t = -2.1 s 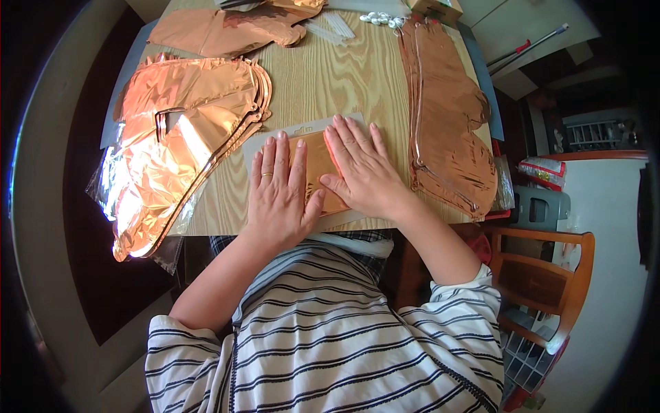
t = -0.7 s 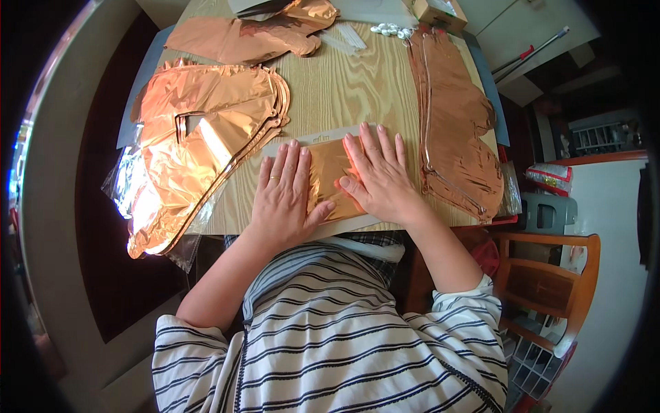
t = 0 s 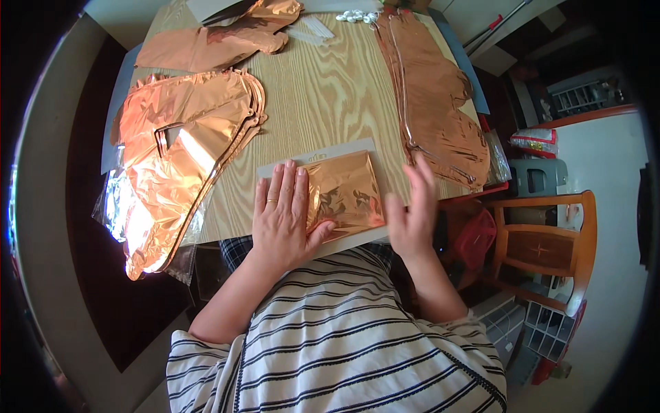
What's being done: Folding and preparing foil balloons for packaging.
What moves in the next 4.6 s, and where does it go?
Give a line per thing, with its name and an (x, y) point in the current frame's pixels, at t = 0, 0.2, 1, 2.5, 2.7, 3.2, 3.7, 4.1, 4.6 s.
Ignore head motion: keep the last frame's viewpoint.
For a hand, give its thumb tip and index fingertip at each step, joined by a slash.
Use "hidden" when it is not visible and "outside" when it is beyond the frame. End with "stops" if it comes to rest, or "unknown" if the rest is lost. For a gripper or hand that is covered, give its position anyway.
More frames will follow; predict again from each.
folded copper foil balloons on backing card: (328, 196) (328, 198) (329, 219) (428, 158) (426, 162) (373, 179) (345, 215) (354, 218) (357, 215)
clear plastic bag with warning text: hidden hidden hidden outside outside (328, 66) (318, 135) (319, 142) (317, 151)
left hand: (330, 222)/(299, 169) (330, 222)/(299, 170) (325, 184)/(311, 189) outside outside (315, 33)/(309, 30) (303, 177)/(305, 159) (301, 178)/(292, 175) (312, 185)/(307, 178)
right hand: (384, 196)/(405, 170) (394, 235)/(391, 225) (353, 242)/(345, 236) (444, 180)/(441, 175) (443, 185)/(439, 179) (411, 198)/(406, 196) (372, 230)/(367, 225) stops

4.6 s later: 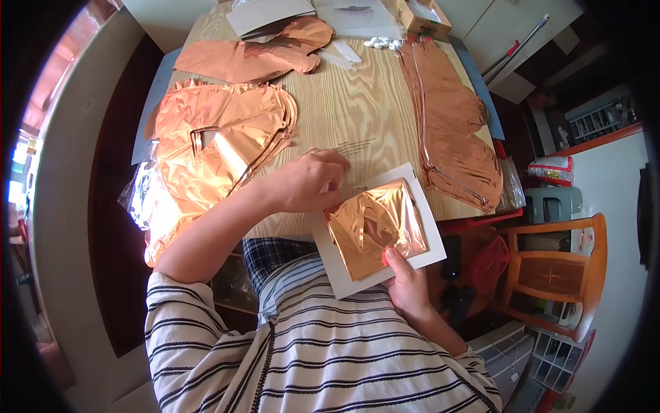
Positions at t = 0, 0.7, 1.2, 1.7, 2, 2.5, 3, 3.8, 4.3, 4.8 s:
folded copper foil balloons on backing card: (375, 228) (357, 222) (341, 232) (346, 266) (344, 266) (344, 229) (340, 211) (341, 193) (338, 186) (338, 186)
clear plastic bag with warning text: (342, 165) (343, 169) (336, 217) (343, 257) (341, 259) (342, 227) (338, 208) (339, 191) (337, 185) (337, 185)
left hand: (336, 196)/(332, 189) (308, 192)/(288, 156) (315, 249)/(322, 230) (317, 276)/(323, 254) (309, 307)/(303, 270) (316, 282)/(291, 224) (316, 264)/(292, 219) (339, 241)/(355, 202) (338, 241)/(355, 205) (339, 237)/(351, 207)
right hand: (390, 246)/(388, 240) (377, 246)/(362, 239) (362, 256)/(352, 252) (404, 247)/(389, 238) (398, 278)/(400, 247) (379, 276)/(393, 224) (384, 252)/(386, 230) (387, 230)/(400, 206) (393, 228)/(397, 204) (350, 193)/(360, 150)

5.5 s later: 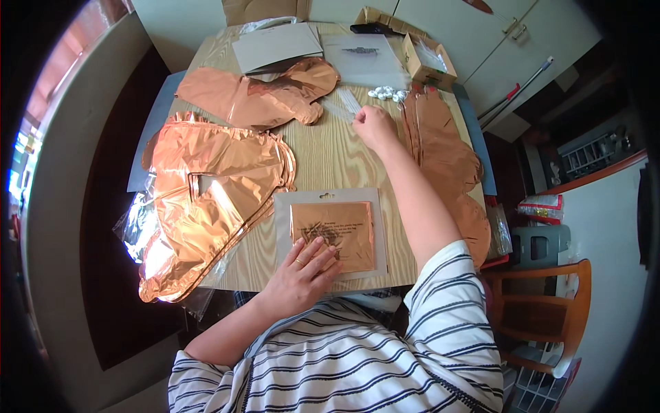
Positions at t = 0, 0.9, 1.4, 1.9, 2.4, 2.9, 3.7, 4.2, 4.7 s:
thin white plastic straw: (340, 114) (384, 255) (385, 241) hidden hidden hidden hidden hidden hidden
left hand: (323, 282)/(338, 264) (330, 277)/(332, 271) (331, 281)/(334, 273) (331, 279)/(338, 268) (326, 277)/(339, 268) (326, 279)/(339, 270) (326, 281)/(338, 268) (331, 285)/(333, 277) (216, 329)/(209, 322)
right hand: (355, 120)/(359, 117) (378, 286)/(384, 284) (383, 270)/(386, 256) (388, 285)/(391, 277) (383, 303)/(389, 301) (382, 298)/(388, 295) (372, 323)/(377, 323) (368, 283)/(372, 282) (368, 282)/(375, 281)

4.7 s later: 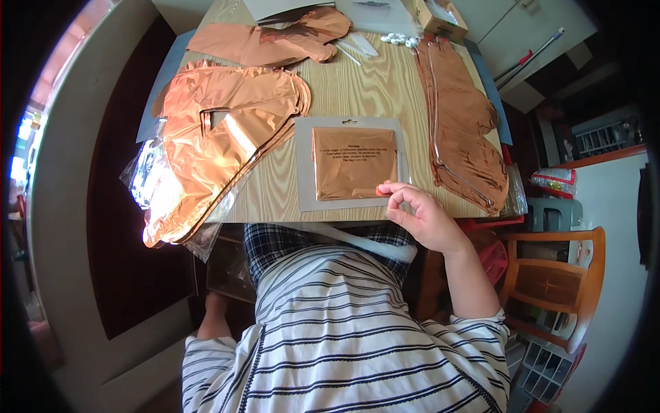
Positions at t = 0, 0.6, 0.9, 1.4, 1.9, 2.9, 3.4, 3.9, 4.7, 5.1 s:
folded copper foil balloons on backing card: (353, 163) (353, 163) (353, 163) (358, 184) (357, 187) (343, 183) (349, 191) (452, 241) hidden hidden
clear plastic bag with warning text: (352, 162) (352, 162) (352, 162) (358, 182) (357, 185) (342, 180) (348, 188) (451, 237) hidden hidden
left hand: (227, 285)/(220, 279) (230, 267)/(225, 275) (229, 266)/(218, 266) (320, 245)/(322, 224) (307, 233)/(302, 233) (309, 181)/(276, 138) (317, 235)/(335, 209) (364, 263)/(385, 265) (315, 231)/(329, 216) (237, 203)/(232, 179)
right hand: (389, 213)/(396, 213) (400, 236)/(402, 206) (400, 235)/(400, 195) (398, 235)/(399, 217) (399, 220)/(414, 221) (430, 198)/(430, 184) (365, 233)/(383, 190) (498, 243)/(496, 240) (493, 183)/(491, 187) (509, 180)/(507, 181)

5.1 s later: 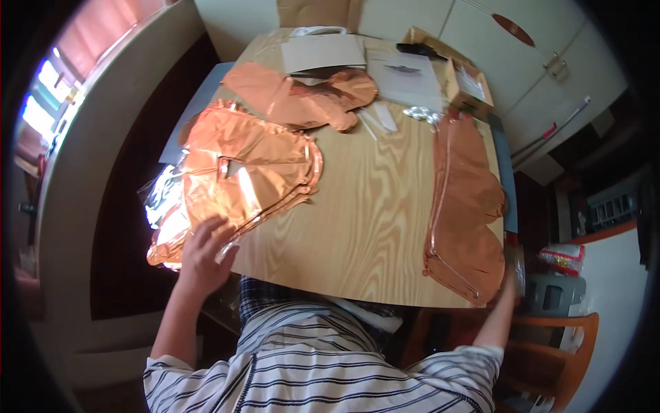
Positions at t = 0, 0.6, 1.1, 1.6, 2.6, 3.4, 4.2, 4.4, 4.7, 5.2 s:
copper foil letter A balloon: (247, 176) (240, 178) (230, 179) (229, 179) (225, 176) (284, 159) (353, 217) (365, 210) (382, 220) (382, 220)
copper foil letter B balloon: (466, 206) (466, 206) (466, 206) (466, 206) (466, 206) (466, 206) (466, 206) (463, 203) (464, 205) (483, 195)
left hand: (234, 252)/(233, 231) (214, 255)/(215, 232) (187, 261)/(190, 249) (185, 252)/(188, 247) (214, 213)/(212, 183) (209, 138)/(211, 139) (316, 200)/(330, 174) (324, 209)/(337, 180) (340, 205)/(353, 181) (451, 198)/(461, 165)
right hand: (507, 262)/(505, 263) (335, 239)/(333, 230) (277, 211)/(271, 194) (278, 211)/(272, 192) (201, 135)/(212, 131) (358, 252)/(344, 251) (410, 216)/(413, 200) (459, 167)/(463, 170) (456, 161)/(464, 166) (509, 170)/(506, 170)

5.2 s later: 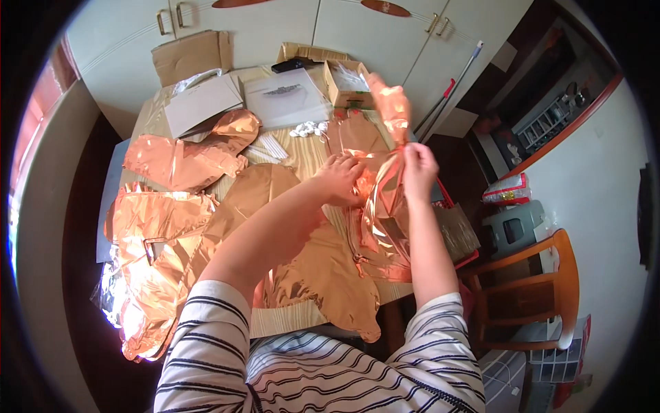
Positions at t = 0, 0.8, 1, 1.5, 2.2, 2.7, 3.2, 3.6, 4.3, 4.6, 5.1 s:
copper foil letter B balloon: (392, 181) (574, 228) (585, 234) (468, 235) (279, 241) (285, 246) stops
left hand: (363, 197)/(362, 162) (368, 198)/(370, 183) (376, 195)/(368, 186) (346, 222)/(344, 197) (245, 299)/(242, 252) (221, 199)/(222, 192) (236, 167)/(236, 163) (231, 157)/(232, 153) (226, 162)/(225, 151) (224, 154)/(217, 155) (206, 136)/(204, 139)
right hand: (409, 147)/(407, 148) (615, 234)/(614, 211) (622, 244)/(622, 218) (497, 132)/(485, 124) (257, 208)/(261, 196) (286, 219)/(288, 196) (290, 217)/(292, 198) (265, 186)/(263, 173) (239, 154)/(241, 155) (238, 157)/(237, 137) (221, 167)/(217, 154)

